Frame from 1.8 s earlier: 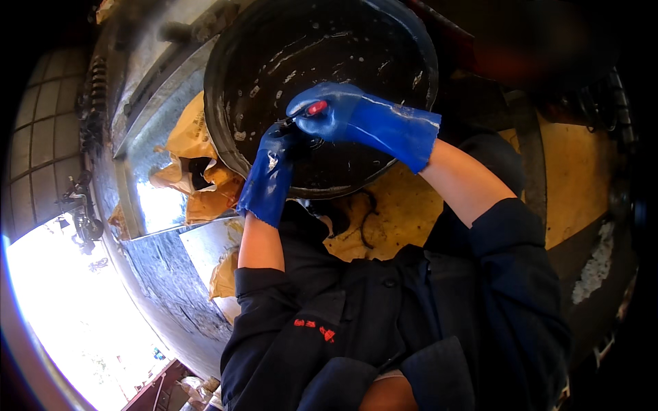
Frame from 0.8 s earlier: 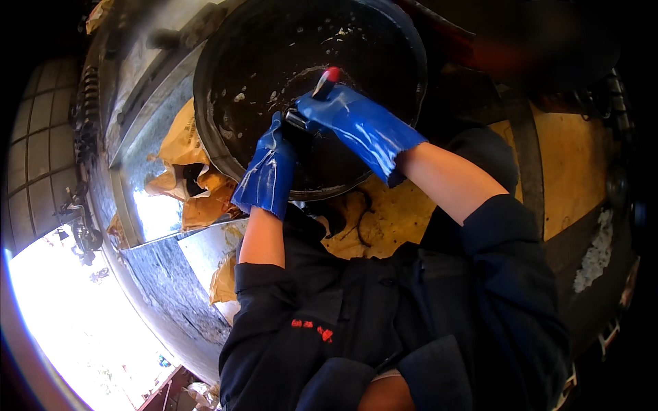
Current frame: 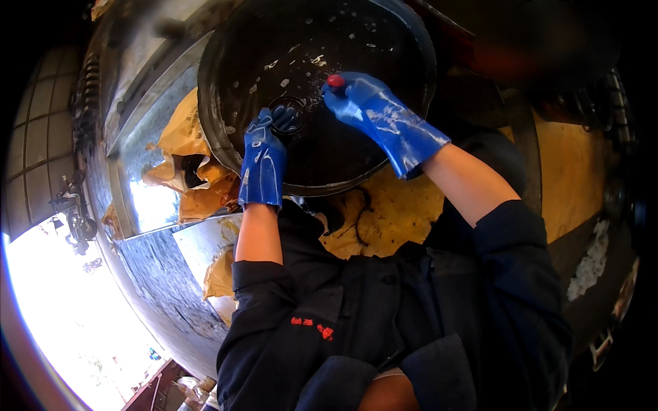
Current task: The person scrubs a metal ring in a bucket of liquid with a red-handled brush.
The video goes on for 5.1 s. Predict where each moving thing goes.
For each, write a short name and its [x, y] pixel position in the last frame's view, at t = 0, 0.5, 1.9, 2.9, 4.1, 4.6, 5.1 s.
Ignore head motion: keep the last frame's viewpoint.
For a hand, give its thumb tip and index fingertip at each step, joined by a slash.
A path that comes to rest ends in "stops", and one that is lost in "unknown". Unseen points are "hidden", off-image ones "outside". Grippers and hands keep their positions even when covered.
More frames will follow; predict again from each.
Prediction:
red-handled brush: [331, 89] [340, 77] [376, 31] [390, 8] [372, 34] [319, 89] [347, 85]
metal ring: [287, 115] [291, 102] hidden hidden hidden hidden hidden
metal ring: hidden hidden hidden hidden [327, 103] [305, 119] [293, 114]
left hand: [265, 108]/[275, 108] [297, 110]/[294, 101] [359, 98]/[331, 80] [389, 94]/[384, 80] [327, 109]/[326, 107] [295, 123]/[295, 115] [288, 116]/[292, 111]
right hand: [326, 100]/[333, 101] [330, 81]/[339, 91] [361, 33]/[364, 46] [383, 6]/[378, 9] [361, 43]/[360, 52] [319, 98]/[320, 98] [339, 90]/[343, 100]

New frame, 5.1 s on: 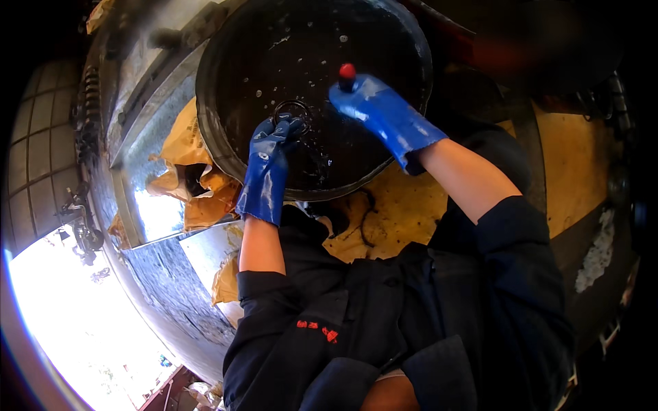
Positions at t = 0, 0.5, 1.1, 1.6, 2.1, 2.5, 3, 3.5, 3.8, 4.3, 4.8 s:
red-handled brush: [344, 87] [321, 95] [324, 110] [336, 89] [299, 102] [332, 98] [339, 76] [343, 65] [322, 71] [353, 42] [364, 37]
metal ring: [292, 118] [297, 125] [292, 117] [296, 120] [286, 128] [286, 107] [286, 102] [265, 125] [154, 186] hidden hidden
left hand: [287, 121]/[291, 115] [285, 124]/[294, 115] [272, 118]/[283, 115] [277, 120]/[286, 116] [278, 126]/[284, 122] [275, 115]/[278, 110] [292, 122]/[290, 109] [266, 123]/[258, 115] [168, 180]/[166, 180] [291, 123]/[276, 108] [346, 147]/[329, 139]
right hand: [336, 93]/[342, 102] [305, 106]/[311, 115] [322, 118]/[322, 119] [331, 96]/[329, 93] [304, 108]/[301, 101] [331, 99]/[332, 114] [329, 81]/[339, 94] [330, 67]/[341, 80] [317, 70]/[328, 84] [341, 44]/[344, 60] [354, 36]/[355, 58]

